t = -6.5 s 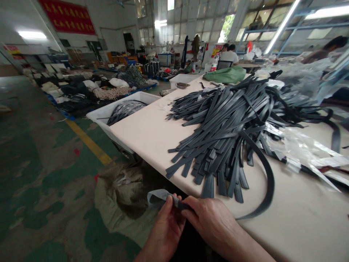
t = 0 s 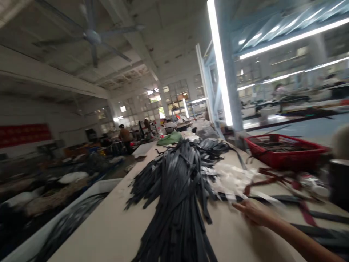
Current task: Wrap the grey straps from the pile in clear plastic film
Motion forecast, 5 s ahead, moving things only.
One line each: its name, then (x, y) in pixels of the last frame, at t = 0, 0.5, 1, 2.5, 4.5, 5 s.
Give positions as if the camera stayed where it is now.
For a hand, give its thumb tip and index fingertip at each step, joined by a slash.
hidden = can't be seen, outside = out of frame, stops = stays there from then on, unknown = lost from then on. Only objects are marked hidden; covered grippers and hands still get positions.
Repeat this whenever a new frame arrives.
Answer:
clear plastic film sleeve: hidden (224, 215) outside outside outside outside

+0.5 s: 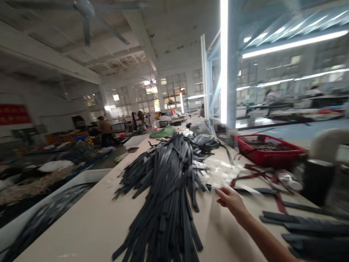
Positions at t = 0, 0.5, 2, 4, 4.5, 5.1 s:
clear plastic film sleeve: (216, 206) outside outside outside outside outside
right hand: (216, 188)/(218, 194) outside (216, 235)/(210, 241) (155, 210)/(151, 207) (133, 232)/(132, 234) (143, 216)/(140, 217)

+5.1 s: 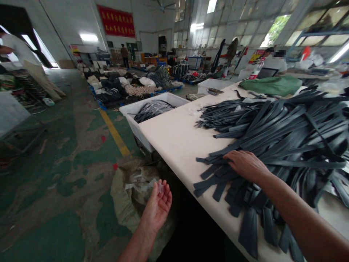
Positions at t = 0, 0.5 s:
right hand: (230, 161)/(223, 159) (234, 160)/(233, 162)

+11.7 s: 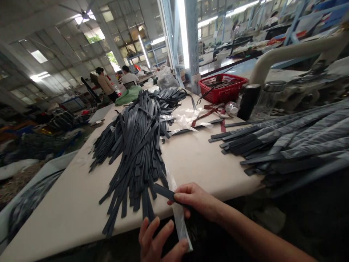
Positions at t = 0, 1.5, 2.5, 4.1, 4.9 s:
dark grey strap: (183, 202) outside outside outside outside
clear plastic film sleeve: (177, 207) (203, 192) (204, 195) outside (120, 258)
left hand: (172, 241)/(177, 239) (230, 224)/(227, 230) (232, 225)/(229, 227) outside (134, 261)/(132, 260)
right hand: (173, 195)/(169, 205) outside (262, 255)/outside outside outside/(149, 259)

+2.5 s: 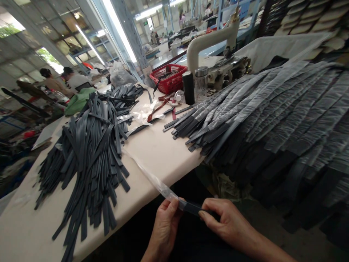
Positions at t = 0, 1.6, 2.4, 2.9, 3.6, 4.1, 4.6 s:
dark grey strap: (210, 214) outside outside (117, 254) (114, 251) (117, 251) outside
clear plastic film sleeve: (155, 182) outside outside outside (99, 261) (103, 259) outside
left hand: (177, 198)/(178, 200) outside outside outside/(112, 257) outside/(113, 252) (111, 254)/(114, 251) outside/(112, 261)
right hand: (198, 210)/(206, 221) outside outside (115, 255)/(128, 251) (116, 249)/(129, 247) (113, 247)/(121, 249) outside

